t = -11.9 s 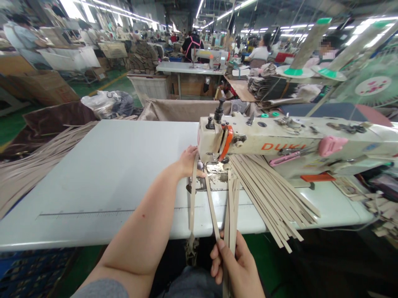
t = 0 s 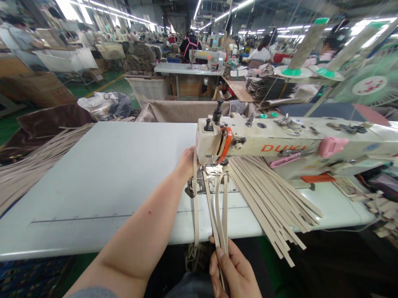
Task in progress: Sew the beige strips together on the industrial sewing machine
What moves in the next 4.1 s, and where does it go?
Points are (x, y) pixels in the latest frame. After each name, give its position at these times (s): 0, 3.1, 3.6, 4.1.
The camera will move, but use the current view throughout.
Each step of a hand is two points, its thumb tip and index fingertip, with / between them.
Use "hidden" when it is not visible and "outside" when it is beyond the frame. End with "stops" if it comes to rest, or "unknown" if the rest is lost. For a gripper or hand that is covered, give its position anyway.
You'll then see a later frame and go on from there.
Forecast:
bunch of beige strips: (222, 215) (230, 221) (227, 219) (224, 218)
single beige strip: (211, 212) (219, 217) (215, 217) (213, 215)
left hand: (201, 158)/(205, 154) (200, 171)/(202, 155) (200, 161)/(204, 157) (201, 161)/(205, 154)
right hand: (216, 244)/(208, 239) (225, 245)/(217, 237) (223, 247)/(217, 236) (217, 239)/(215, 225)

